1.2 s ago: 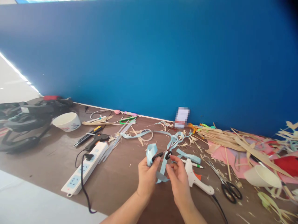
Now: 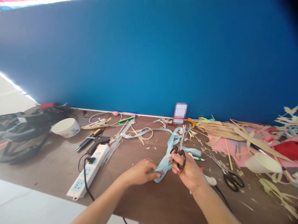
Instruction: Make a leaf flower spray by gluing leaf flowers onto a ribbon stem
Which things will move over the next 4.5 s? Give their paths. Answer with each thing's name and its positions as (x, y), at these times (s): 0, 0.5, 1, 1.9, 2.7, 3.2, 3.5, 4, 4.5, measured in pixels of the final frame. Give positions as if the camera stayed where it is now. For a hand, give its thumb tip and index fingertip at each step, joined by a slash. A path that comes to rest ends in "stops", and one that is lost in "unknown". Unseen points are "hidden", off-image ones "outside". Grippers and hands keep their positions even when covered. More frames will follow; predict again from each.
black-handled scissors: (180, 149) (178, 150) (186, 152) (184, 178) (179, 176) (182, 179) (187, 184) (185, 187) (181, 182)
long light blue ribbon: (169, 151) (175, 143) (175, 147) stops
left hand: (161, 175)/(161, 175) (172, 163)/(174, 150) (164, 157)/(166, 161) (158, 154)/(161, 162) (166, 165)/(163, 177) (168, 170)/(162, 182) (165, 167)/(160, 181) (167, 176)/(160, 190) (163, 177)/(156, 192)
right hand: (173, 154)/(175, 154) (167, 156)/(172, 155) (178, 155)/(179, 156) (189, 180)/(180, 190) (186, 173)/(175, 187) (191, 177)/(183, 200) (199, 180)/(183, 200) (197, 184)/(186, 205) (194, 184)/(183, 205)

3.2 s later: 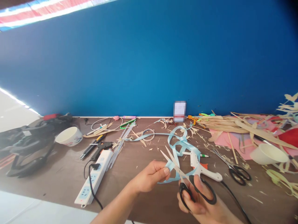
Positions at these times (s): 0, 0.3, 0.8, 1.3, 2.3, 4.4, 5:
black-handled scissors: (184, 178) (190, 182) (188, 185) (183, 181) (155, 127) (151, 122) (151, 122)
short light blue ribbon piece: hidden hidden hidden hidden (152, 170) hidden (178, 184)
left hand: (170, 170)/(165, 182) (167, 167)/(163, 181) (169, 176)/(163, 191) (166, 177)/(160, 193) (145, 148)/(150, 153) (142, 116)/(133, 106) (165, 136)/(168, 142)
right hand: (193, 174)/(187, 199) (201, 177)/(187, 198) (199, 181)/(190, 204) (196, 181)/(188, 204) (156, 129)/(158, 126) unknown

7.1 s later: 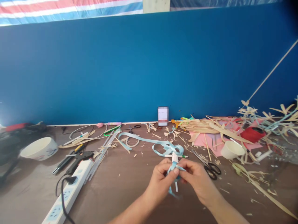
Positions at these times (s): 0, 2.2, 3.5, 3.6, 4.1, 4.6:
long light blue ribbon: (161, 146) (161, 146) (129, 130) stops
small pale leaf flower: hidden (167, 133) (167, 133) (167, 133) (167, 132) (168, 143)
left hand: (177, 167)/(177, 169) (144, 167)/(144, 163) (120, 135)/(123, 131) (130, 134)/(131, 134) (173, 143)/(172, 139) (169, 145)/(169, 148)
right hand: (177, 167)/(180, 171) (222, 146)/(222, 141) (196, 172)/(192, 169) (194, 169)/(191, 167) (198, 175)/(195, 174) (186, 162)/(184, 163)

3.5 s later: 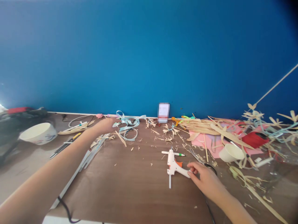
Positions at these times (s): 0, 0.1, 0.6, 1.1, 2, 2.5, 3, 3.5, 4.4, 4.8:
small pale leaf flower: (166, 130) (166, 130) (166, 129) (166, 140) (164, 158) (164, 161) (162, 159) (162, 158) (160, 158) (158, 152)
left hand: (118, 128)/(121, 124) (129, 127)/(130, 127) (171, 140)/(170, 137) (167, 143)/(167, 145) (165, 160)/(167, 163) (164, 161)/(165, 162) (164, 161)/(165, 162) (164, 160)/(164, 162) (162, 159)/(162, 161) (162, 154)/(161, 156)
right hand: (191, 171)/(188, 168) (190, 168)/(187, 166) (193, 175)/(191, 173) (182, 161)/(180, 162) (167, 160)/(166, 162) (165, 161)/(165, 164) (165, 161)/(166, 164) (165, 159)/(166, 162) (167, 159)/(167, 160) (181, 173)/(178, 160)

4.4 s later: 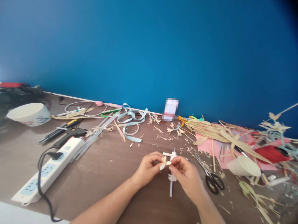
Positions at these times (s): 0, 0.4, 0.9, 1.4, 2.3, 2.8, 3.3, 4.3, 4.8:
white hot glue gun: (173, 172) (176, 171) (182, 169) (204, 175) (188, 179) (182, 185) (180, 185) (177, 188) (182, 188)
small pale leaf flower: (165, 163) (162, 155) (165, 156) stops
left hand: (166, 164)/(166, 166) (166, 158)/(164, 160) (168, 160)/(169, 158) (166, 156)/(165, 158) (164, 159)/(166, 161) stops
right hand: (172, 165)/(172, 166) (184, 180)/(182, 165) (187, 175)/(182, 165) (205, 179)/(193, 176) (186, 191)/(184, 186) (181, 190)/(181, 183) (192, 190)/(183, 178) (193, 192)/(182, 180) (193, 192)/(184, 178)

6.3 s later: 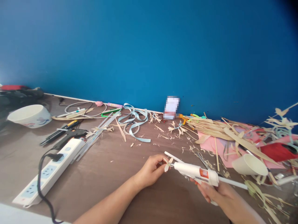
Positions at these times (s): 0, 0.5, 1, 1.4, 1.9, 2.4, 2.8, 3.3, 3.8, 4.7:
white hot glue gun: (197, 174) (196, 177) (191, 190) (184, 196) (188, 177) (177, 168) stops
small pale leaf flower: (168, 164) (167, 162) (167, 160) (169, 160) (161, 150) (162, 150) (165, 156) (167, 158) (167, 161) (165, 159)
left hand: (170, 165)/(170, 169) (170, 164)/(169, 167) (170, 162)/(169, 166) (169, 162)/(168, 166) (163, 152)/(163, 155) (164, 152)/(163, 155) (166, 158)/(167, 160) (168, 161)/(169, 163) (166, 161)/(169, 164) (164, 159)/(166, 160)
right hand: (199, 181)/(195, 188) (199, 185)/(193, 179) (200, 198)/(191, 183) (205, 200)/(189, 187) (198, 188)/(192, 173) (186, 175)/(184, 163) (170, 160)/(168, 161) (170, 160)/(168, 163) (171, 161)/(169, 165) (169, 161)/(166, 163)

